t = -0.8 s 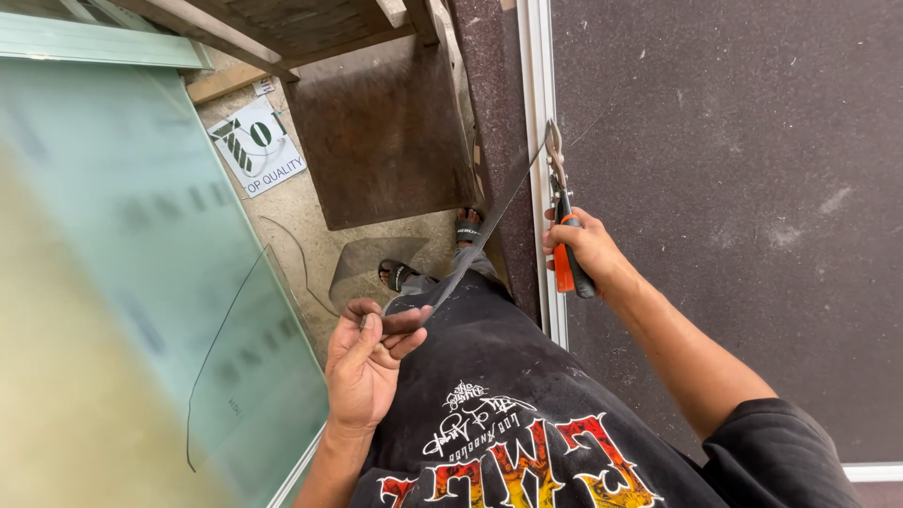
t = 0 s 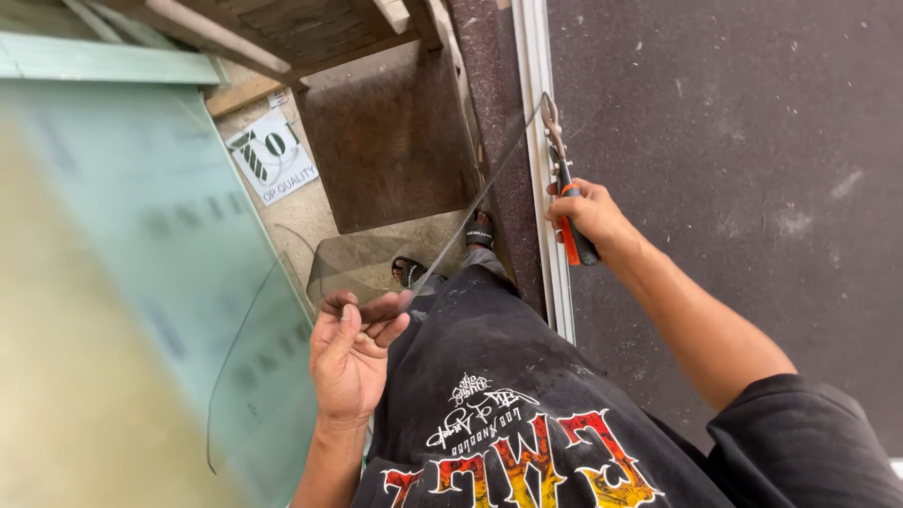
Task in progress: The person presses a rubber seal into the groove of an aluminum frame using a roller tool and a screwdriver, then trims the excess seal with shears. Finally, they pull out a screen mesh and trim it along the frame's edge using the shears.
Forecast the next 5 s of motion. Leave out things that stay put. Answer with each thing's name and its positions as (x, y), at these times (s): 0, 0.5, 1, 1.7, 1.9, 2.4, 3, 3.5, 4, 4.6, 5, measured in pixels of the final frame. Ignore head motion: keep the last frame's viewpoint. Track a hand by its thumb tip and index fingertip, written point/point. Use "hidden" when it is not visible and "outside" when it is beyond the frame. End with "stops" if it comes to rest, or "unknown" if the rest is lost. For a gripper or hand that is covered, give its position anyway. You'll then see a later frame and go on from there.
shears with orange and black handles: (564, 190) (604, 178) (588, 207) (579, 175) (577, 168) (581, 153) (578, 128) (578, 113) (570, 88) (573, 66) (570, 42)
long dark strip of screen mesh: (401, 302) (457, 277) (401, 328) (363, 350) (360, 352) (352, 349) (352, 341) (353, 350) (352, 346) (353, 336) (349, 332)
left hand: (348, 309)/(355, 300) (403, 274)/(409, 266) (353, 312)/(364, 304) (300, 340)/(313, 330) (291, 350)/(304, 341) (274, 352)/(286, 341) (268, 353)/(277, 341) (261, 363)/(273, 353) (260, 364)/(269, 352) (254, 362)/(264, 349) (254, 359)/(264, 346)
right hand: (551, 212)/(548, 194) (587, 199)/(585, 186) (575, 216)/(572, 204) (559, 195)/(560, 182) (559, 193)/(560, 178) (564, 176)/(560, 162) (560, 151)/(559, 142) (560, 135)/(558, 125) (555, 114)/(553, 105) (558, 92)/(554, 86) (553, 71)/(555, 64)

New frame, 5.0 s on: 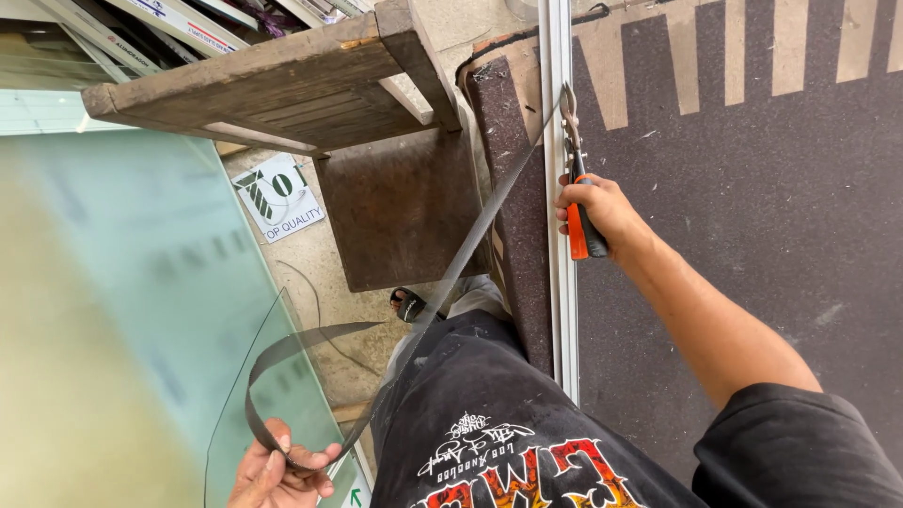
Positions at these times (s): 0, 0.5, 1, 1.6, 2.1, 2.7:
shears with orange and black handles: (577, 174) (581, 155) (580, 134) (582, 121) (580, 101) (576, 77)
long dark strip of screen mesh: (361, 425) (360, 426) (360, 421) (360, 421) (356, 435) (353, 442)
left hand: (275, 455)/(284, 442) (280, 450)/(289, 436) (282, 453)/(291, 440) (280, 457)/(288, 445) (275, 479)/(282, 464) (249, 495)/(257, 490)
right hand: (561, 200)/(562, 185) (564, 185)/(563, 170) (564, 161)/(563, 152) (565, 151)/(563, 139) (565, 133)/(563, 122) (565, 106)/(561, 96)

